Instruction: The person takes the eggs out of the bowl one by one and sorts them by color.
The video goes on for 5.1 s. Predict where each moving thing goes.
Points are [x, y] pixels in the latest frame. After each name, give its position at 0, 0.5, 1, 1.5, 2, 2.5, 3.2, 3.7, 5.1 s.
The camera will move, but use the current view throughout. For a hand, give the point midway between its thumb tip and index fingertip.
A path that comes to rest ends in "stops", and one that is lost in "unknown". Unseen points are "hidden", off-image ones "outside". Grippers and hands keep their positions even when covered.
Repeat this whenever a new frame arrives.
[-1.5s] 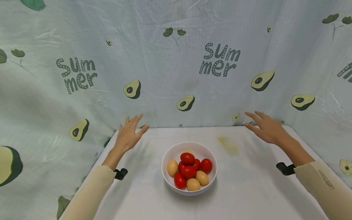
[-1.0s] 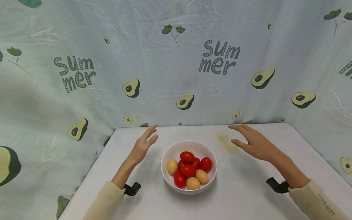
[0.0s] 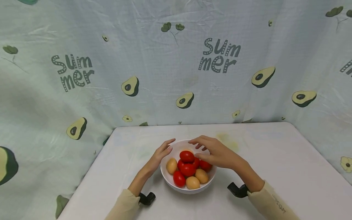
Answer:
red egg: [186, 156] [186, 156] [186, 156] [186, 156] [187, 156] [187, 156] [191, 150] [199, 143] [227, 133]
right hand: [190, 150] [184, 149] [184, 152] [182, 156] [182, 156] [182, 158] [185, 152] [193, 145] [221, 134]

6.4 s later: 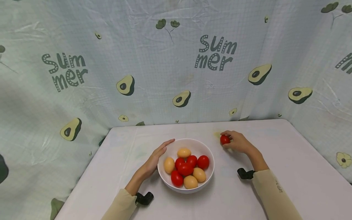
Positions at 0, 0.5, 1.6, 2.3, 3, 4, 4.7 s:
right hand: [219, 140] [219, 140] [211, 132] [189, 147] [182, 163] [181, 172] [181, 172]

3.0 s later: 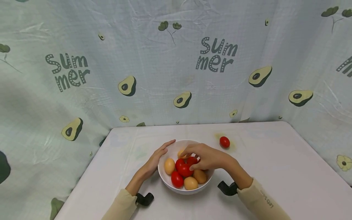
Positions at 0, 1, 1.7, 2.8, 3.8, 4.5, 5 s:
red egg: [186, 170] [185, 170] [185, 170] [187, 163] [199, 148] [221, 134] [232, 132]
right hand: [182, 164] [181, 172] [181, 173] [181, 166] [194, 150] [216, 136] [226, 133]

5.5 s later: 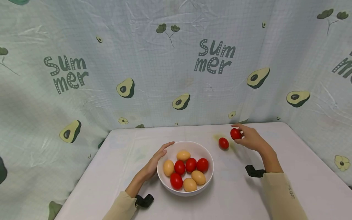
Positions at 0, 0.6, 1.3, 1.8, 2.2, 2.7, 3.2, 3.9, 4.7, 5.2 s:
red egg: [236, 134] [237, 140] stops
right hand: [230, 134] [233, 141] [232, 141] [233, 141] [233, 138] [219, 134] [199, 143] [193, 164] [197, 173] [196, 171]

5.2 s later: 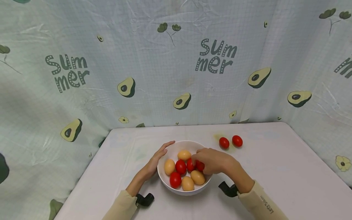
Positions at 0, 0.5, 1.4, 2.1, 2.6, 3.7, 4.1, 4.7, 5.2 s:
red egg: [201, 165] [200, 160] [206, 148] [220, 138] [232, 131] [253, 131] [255, 134] [254, 138] [254, 138]
right hand: [196, 170] [195, 165] [201, 151] [214, 140] [228, 134] [247, 132] [250, 135] [250, 139] [249, 138]

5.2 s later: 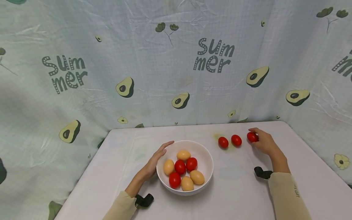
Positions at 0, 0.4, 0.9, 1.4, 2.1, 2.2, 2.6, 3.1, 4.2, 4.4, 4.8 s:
right hand: [248, 137] [246, 137] [245, 138] [244, 138] [237, 126] [231, 125] [209, 130] [189, 148] [187, 172] [189, 171] [189, 170]

